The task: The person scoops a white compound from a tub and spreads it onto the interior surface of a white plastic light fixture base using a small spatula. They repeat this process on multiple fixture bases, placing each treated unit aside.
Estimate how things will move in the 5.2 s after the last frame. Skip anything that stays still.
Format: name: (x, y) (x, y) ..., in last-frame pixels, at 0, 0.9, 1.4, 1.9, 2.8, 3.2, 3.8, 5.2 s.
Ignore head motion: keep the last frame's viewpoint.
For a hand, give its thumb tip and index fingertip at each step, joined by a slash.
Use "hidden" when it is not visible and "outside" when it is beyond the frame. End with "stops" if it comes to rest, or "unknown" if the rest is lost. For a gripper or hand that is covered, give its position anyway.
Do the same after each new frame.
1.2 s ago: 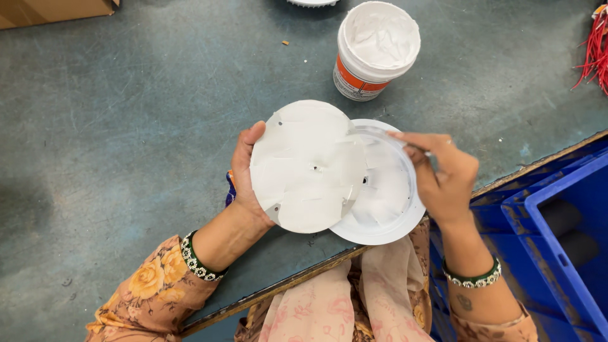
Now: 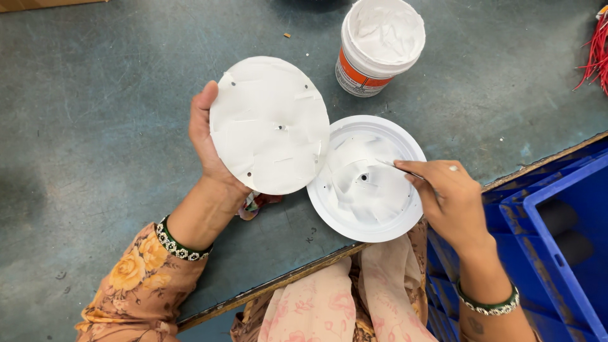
round LED board: (270, 125) (266, 121) (300, 142) (392, 171) (367, 185) (367, 181) (357, 186) (262, 96)
white plastic fixture base: (366, 179) (366, 179) (366, 179) (366, 179) (366, 179) (366, 179) (360, 188) (262, 96)
small flat spatula: (395, 166) (350, 210) (435, 192) (456, 199) (490, 210) (455, 183) (452, 189) (449, 189)
colorful cloth rag: (255, 203) (255, 203) (255, 203) (255, 203) (255, 203) (280, 168) (346, 149) (192, 130)
left hand: (212, 85)/(274, 76) (207, 81)/(268, 72) (265, 93)/(312, 95) (404, 196)/(410, 148) (369, 187)/(373, 146) (278, 161)/(291, 145) (359, 136)/(332, 130) (208, 80)/(208, 80)
right hand: (408, 179)/(397, 163) (364, 229)/(346, 211) (440, 199)/(436, 187) (459, 205)/(460, 194) (502, 220)/(498, 211) (469, 192)/(466, 186) (466, 194)/(462, 182) (464, 194)/(458, 185)

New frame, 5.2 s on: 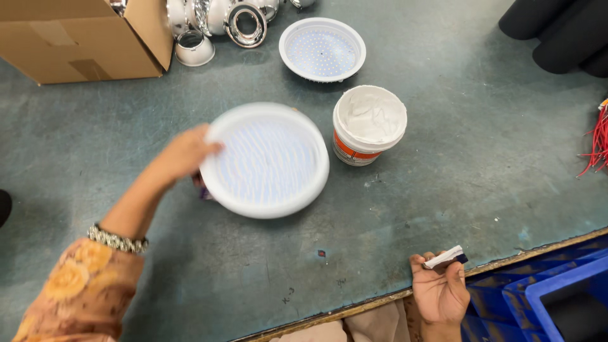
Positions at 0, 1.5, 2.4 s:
round LED board: (265, 160) outside hidden
white plastic fixture base: (265, 160) outside hidden
left hand: (222, 144)/(223, 143) outside (252, 172)/(262, 164)

